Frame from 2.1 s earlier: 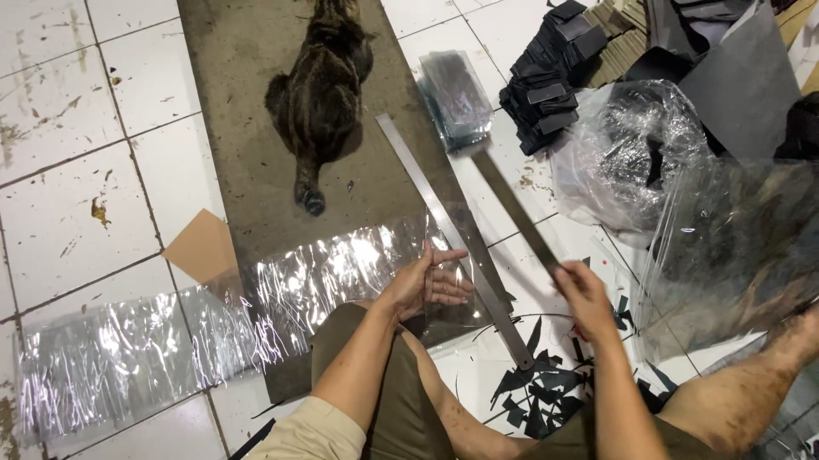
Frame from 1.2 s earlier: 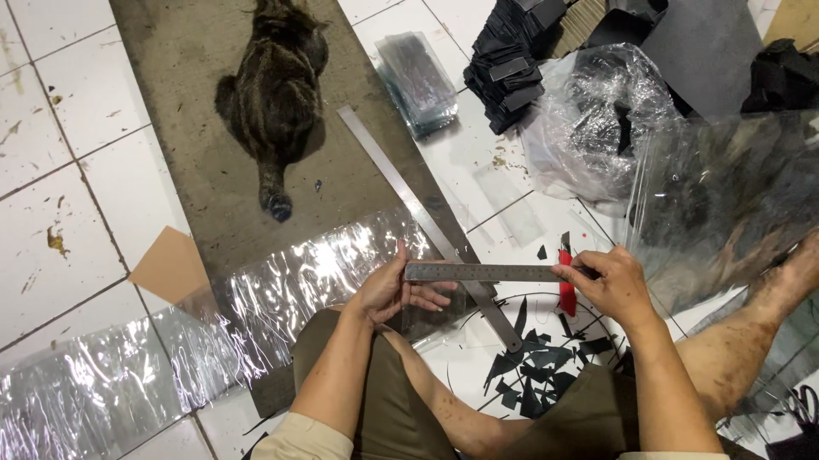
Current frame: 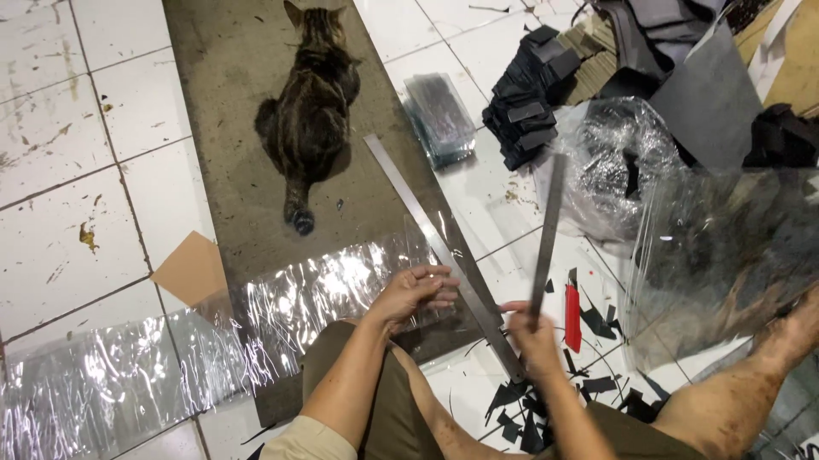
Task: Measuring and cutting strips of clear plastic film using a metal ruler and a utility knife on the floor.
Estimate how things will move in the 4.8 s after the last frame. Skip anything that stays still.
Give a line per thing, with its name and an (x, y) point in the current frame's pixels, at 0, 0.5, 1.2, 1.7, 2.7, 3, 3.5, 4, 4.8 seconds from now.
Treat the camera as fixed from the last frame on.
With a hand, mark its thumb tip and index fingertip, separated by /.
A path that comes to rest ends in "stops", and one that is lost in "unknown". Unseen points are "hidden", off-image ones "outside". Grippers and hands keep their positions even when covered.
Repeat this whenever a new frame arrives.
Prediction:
short metal ruler: (546, 243) (544, 125) (461, 82) (469, 255) (480, 281) (539, 286) (494, 309) stops
long metal ruler: (443, 254) (443, 254) (443, 254) (432, 243) (405, 271) (398, 274) stops
long clear plastic film strip: (218, 345) (209, 320) (210, 326) (230, 332) (243, 341) (239, 349) (247, 351) (255, 349) (251, 357)
small clear plastic piece: (448, 275) (483, 179) (438, 122) (433, 112) hidden hidden hidden hidden hidden
left hand: (440, 283)/(450, 270) (359, 275)/(345, 243) (347, 301)/(342, 270) (363, 301)/(354, 257) (389, 322)/(392, 264) (413, 330)/(409, 265) (416, 340)/(409, 276) (417, 343)/(402, 264) (419, 344)/(397, 266)
right hand: (515, 315)/(501, 311) (486, 209)/(483, 197) (472, 137)/(475, 128) (493, 313)/(492, 317) (469, 352)/(469, 351) (539, 332)/(553, 326) (525, 303)/(547, 309) (516, 302)/(535, 303) (512, 300)/(532, 304)

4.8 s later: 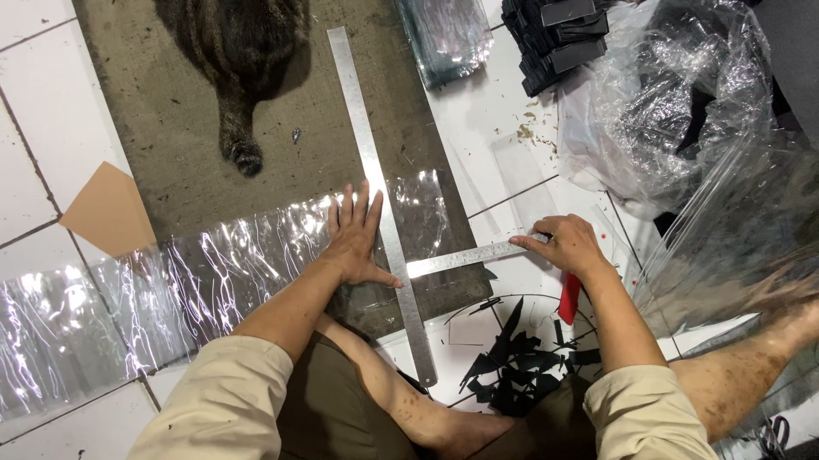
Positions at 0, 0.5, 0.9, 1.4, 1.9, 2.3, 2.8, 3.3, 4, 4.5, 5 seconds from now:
short metal ruler: (486, 253) (482, 207) (465, 179) (464, 180) (465, 178) (487, 181) (490, 203) stops
long metal ruler: (381, 204) (383, 213) (380, 212) (382, 213) (383, 215) (386, 218) (390, 224) (389, 221) (388, 218) (386, 204) (391, 212)
red utility knife: (569, 296) (569, 296) (569, 296) (569, 296) (569, 296) (569, 296) (569, 303) (409, 314) (353, 240) (365, 318) (395, 366)
long clear plastic film strip: (215, 290) (200, 297) stops
left hand: (403, 286)/(381, 192) (402, 289)/(377, 194) (399, 288)/(375, 192) (400, 289)/(375, 192) (401, 290)/(376, 193) (401, 290)/(383, 206) (404, 292)/(385, 206) (402, 288)/(384, 206) (387, 258)/(384, 204) (401, 283)/(384, 200) (405, 282)/(384, 201)
right hand: (515, 240)/(537, 243) (520, 197)/(541, 204) (496, 171)/(517, 174) (494, 169)/(517, 174) (499, 166)/(518, 171) (507, 235)/(513, 214) (569, 286)/(585, 280) (444, 272)/(447, 257) (413, 230)/(407, 199) (425, 299)/(417, 265) (444, 333)/(441, 308)

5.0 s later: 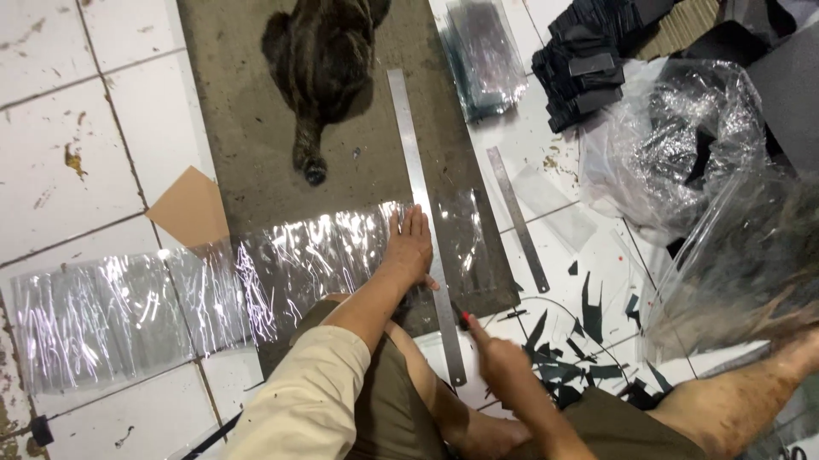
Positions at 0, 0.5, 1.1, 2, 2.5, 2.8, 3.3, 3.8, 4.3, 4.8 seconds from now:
red utility knife: (468, 321) (436, 206) (459, 308) (436, 214) (460, 331) (459, 256) (439, 220) (461, 323) (438, 213) (456, 295)
left hand: (435, 290)/(421, 215) (431, 276)/(423, 214) (433, 289)/(420, 214) (425, 273)/(421, 216) (434, 290)/(420, 214) stops
right hand: (475, 335)/(471, 313) (445, 227)/(440, 203) (469, 335)/(462, 300) (442, 233)/(437, 212) (466, 353)/(466, 317) (466, 270)/(462, 238) (447, 242)/(442, 219) (468, 343)/(468, 310) (448, 229)/(442, 205) (465, 324)/(459, 290)

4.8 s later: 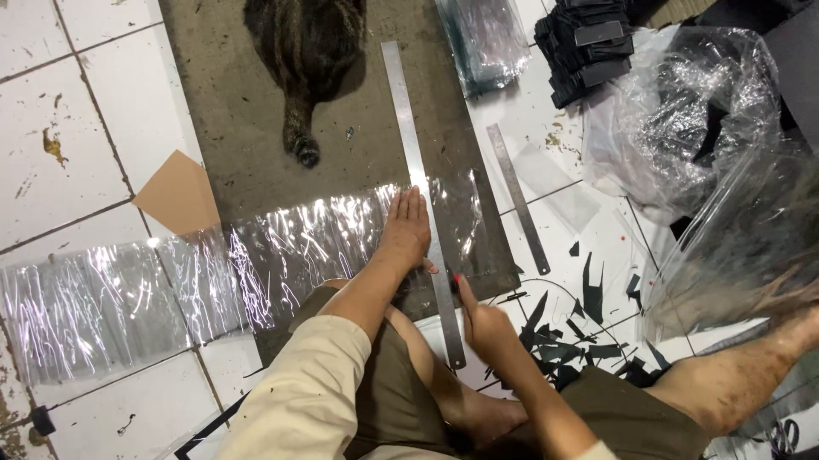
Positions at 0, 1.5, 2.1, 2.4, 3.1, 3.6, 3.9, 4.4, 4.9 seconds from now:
red utility knife: (458, 282) (462, 323) (441, 200) (442, 228) (477, 283) (439, 198) (442, 231) (472, 295) (439, 191)
left hand: (432, 275)/(420, 197) (431, 275)/(417, 197) (429, 271)/(421, 202) (430, 265)/(420, 197) (430, 274)/(417, 196) (430, 256)/(422, 199) (427, 269)/(422, 196) (430, 269)/(417, 191) (429, 256)/(423, 193)
right hand: (465, 309)/(459, 275) (481, 364)/(473, 316) (448, 213)/(442, 188) (451, 250)/(443, 222) (486, 310)/(482, 272) (445, 211)/(439, 187) (451, 251)/(446, 223) (482, 316)/(478, 282) (443, 204)/(437, 179)

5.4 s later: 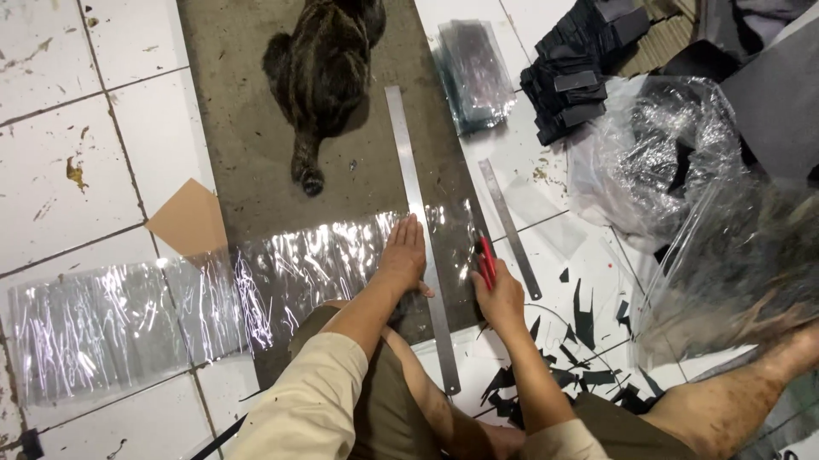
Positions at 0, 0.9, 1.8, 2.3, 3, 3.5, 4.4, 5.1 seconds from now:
short metal ruler: (511, 229) (511, 229) (511, 229) (511, 229) (511, 229) (511, 229) (506, 228) (522, 291)
red utility knife: (486, 262) (548, 206) (547, 81) (561, 309) (558, 338) stops
long clear plastic film strip: (220, 304) (220, 304) (220, 304) (220, 304) (246, 313) (282, 305) (280, 304) (276, 301)
small clear plastic piece: (457, 253) (481, 187) (477, 67) hidden hidden hidden hidden hidden
left hand: (427, 297)/(417, 225) (431, 297)/(422, 220) (432, 297)/(420, 222) (432, 296)/(419, 217) (415, 298)/(415, 227) (418, 291)/(409, 220) (436, 310)/(422, 229) (433, 314)/(423, 229)
right hand: (470, 276)/(483, 269) (517, 223)/(527, 217) (530, 106)/(542, 92) (548, 323)/(568, 312) (458, 355)/(469, 321) (445, 366)/(455, 331) (510, 264)/(522, 254) (520, 285)/(548, 291)

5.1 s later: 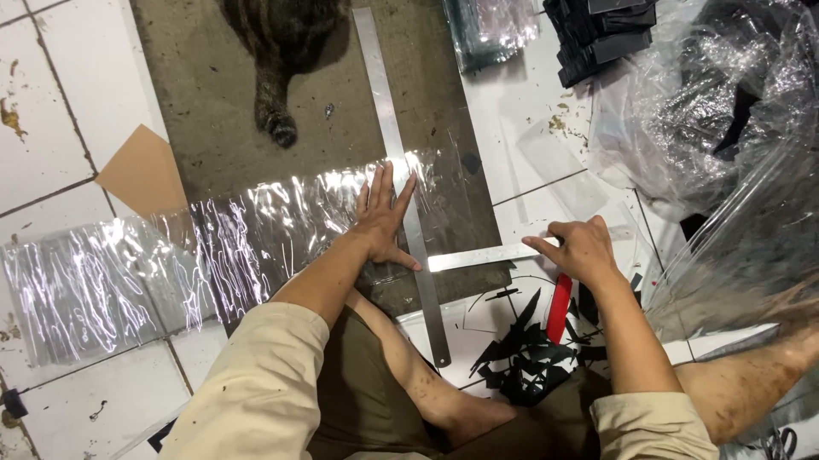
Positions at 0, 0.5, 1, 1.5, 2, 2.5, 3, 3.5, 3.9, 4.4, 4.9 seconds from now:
short metal ruler: (525, 249) (523, 247) (523, 250) (524, 250) (524, 250) (522, 247) (501, 157) (498, 156) (498, 157) (497, 156) (510, 195)
left hand: (421, 270)/(413, 173) (421, 271)/(412, 175) (421, 273)/(403, 176) (420, 273)/(400, 175) (420, 272)/(400, 175) (418, 272)/(399, 175) stops
right hand: (523, 241)/(555, 249) (522, 240)/(547, 242) (529, 242)/(551, 244) (521, 242)/(549, 246) (521, 242)/(548, 245) (524, 242)/(546, 243) (499, 150)/(522, 155) (495, 149)/(519, 155) (496, 148)/(519, 155) (495, 147)/(518, 154) (529, 183)/(551, 187)

